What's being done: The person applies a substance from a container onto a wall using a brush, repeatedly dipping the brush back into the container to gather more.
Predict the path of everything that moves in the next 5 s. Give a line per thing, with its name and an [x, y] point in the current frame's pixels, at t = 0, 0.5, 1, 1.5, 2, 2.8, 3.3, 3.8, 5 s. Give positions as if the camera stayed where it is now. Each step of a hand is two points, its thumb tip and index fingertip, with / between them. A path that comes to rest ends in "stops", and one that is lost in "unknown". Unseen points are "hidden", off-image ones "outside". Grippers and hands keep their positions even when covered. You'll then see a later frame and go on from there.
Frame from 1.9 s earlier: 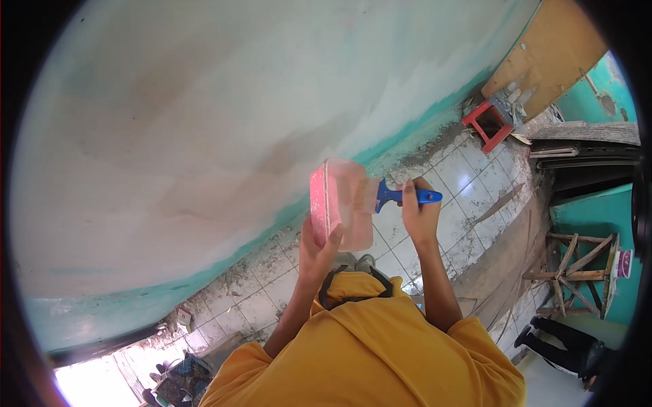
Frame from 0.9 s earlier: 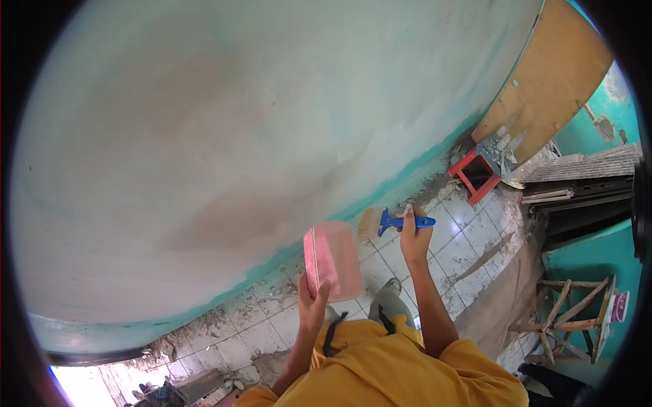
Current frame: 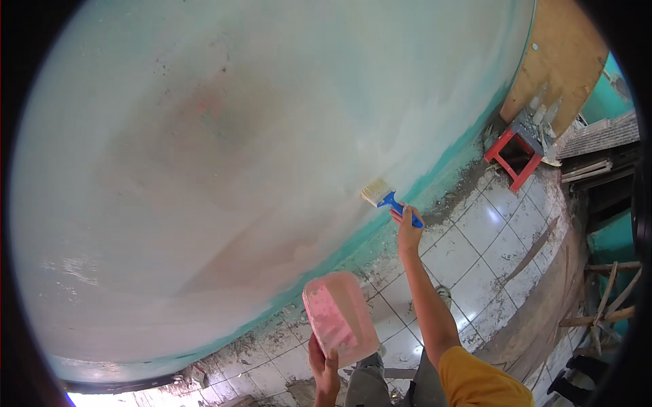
pink plastic container: [340, 318] [345, 329] [343, 330] [347, 329] [351, 322] [358, 316] [363, 314] [328, 326] [344, 317]
blue-handled paintbrush: [390, 201] [389, 168] [394, 161] [396, 201] [401, 191] [407, 192] [407, 170] [399, 39] [401, 177]
left hand: [333, 351]/[319, 328] [336, 361]/[326, 339] [335, 362]/[324, 340] [340, 361]/[328, 340] [344, 355]/[332, 333] [350, 348]/[338, 326] [354, 346]/[343, 325] [316, 363]/[308, 337] [333, 350]/[325, 327]
right hand: [407, 206]/[398, 202] [416, 180]/[402, 172] [419, 171]/[406, 161] [411, 203]/[402, 200] [417, 194]/[408, 189] [421, 194]/[411, 192] [430, 178]/[417, 172] [451, 42]/[420, 43] [421, 183]/[410, 179]

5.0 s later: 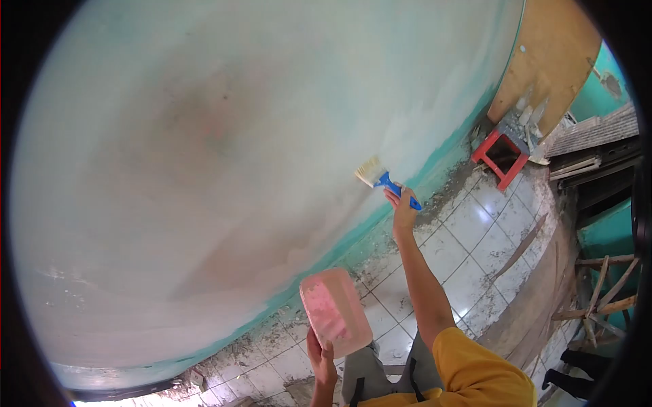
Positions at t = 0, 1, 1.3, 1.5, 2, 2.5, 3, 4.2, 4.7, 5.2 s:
pink plastic container: [335, 312] [351, 309] [354, 307] [358, 303] [411, 255] [457, 238] [427, 245] [361, 291] [365, 295] [363, 301]
blue-handled paintbrush: [386, 182] [398, 180] [406, 149] [402, 184] [481, 184] [501, 215] [489, 213] [399, 196] [408, 159] [409, 138]
left hand: [326, 343]/[319, 323] [344, 340]/[335, 319] [347, 337]/[338, 316] [353, 334]/[342, 313] [415, 284]/[390, 270] [470, 268]/[429, 257] [438, 275]/[400, 262] [358, 317]/[343, 303] [362, 323]/[349, 306] [362, 329]/[347, 312]
right hand: [405, 187]/[395, 183] [412, 179]/[403, 178] [427, 159]/[416, 153] [417, 186]/[409, 183] [498, 163]/[491, 176] [496, 197]/[504, 208] [493, 190]/[502, 208] [412, 196]/[405, 195] [429, 166]/[417, 162] [432, 147]/[416, 142]

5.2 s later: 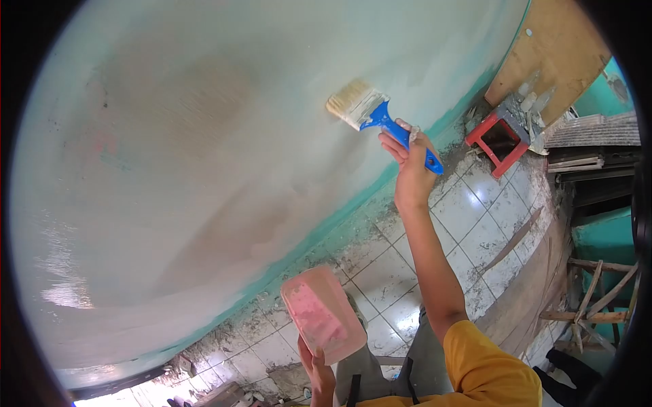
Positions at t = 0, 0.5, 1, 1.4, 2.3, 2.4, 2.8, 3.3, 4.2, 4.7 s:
pink plastic container: [323, 314] [321, 320] [318, 324] [307, 327] [307, 341] [304, 343] [290, 346] [286, 347] [290, 347] [293, 345]
blue-handled paintbrush: [383, 120] [372, 178] [363, 187] [360, 167] [348, 193] [351, 204] [333, 180] [335, 207] [331, 201] [329, 204]
left hand: [318, 350]/[307, 324] [317, 354]/[306, 330] [312, 356]/[304, 332] [297, 359]/[293, 334] [301, 373]/[292, 348] [296, 373]/[290, 349] [283, 376]/[278, 351] [279, 377]/[274, 353] [283, 376]/[279, 352] [285, 373]/[280, 350]
right hand: [414, 133]/[394, 126] [387, 180]/[377, 177] [378, 193]/[370, 187] [379, 182]/[369, 173] [364, 202]/[356, 195] [363, 210]/[358, 205] [357, 199]/[348, 186] [347, 213]/[342, 206] [351, 216]/[343, 206] [347, 213]/[338, 203]

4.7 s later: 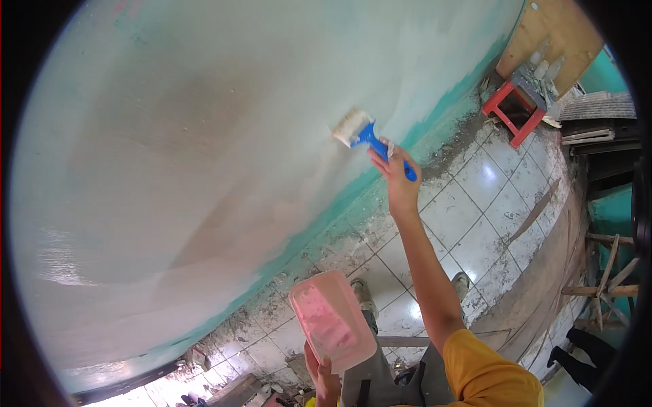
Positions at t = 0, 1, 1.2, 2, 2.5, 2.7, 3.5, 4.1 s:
pink plastic container: [332, 321] [335, 307] [334, 303] [345, 294] [355, 291] [357, 287] [466, 260] [601, 209]
blue-handled paintbrush: [372, 140] [380, 170] [381, 154] [401, 126] [395, 142] [401, 130] [559, 205] hidden
left hand: [326, 358]/[314, 329] [328, 344]/[317, 315] [325, 340]/[315, 312] [341, 331]/[326, 305] [352, 328]/[334, 303] [353, 325]/[335, 299] [469, 311]/[431, 284] [611, 291]/[554, 229]
right hand: [395, 148]/[381, 141] [392, 173]/[385, 170] [395, 157]/[386, 155] [425, 139]/[412, 132] [409, 146]/[400, 143] [422, 140]/[410, 136] [584, 209]/[568, 204] unknown

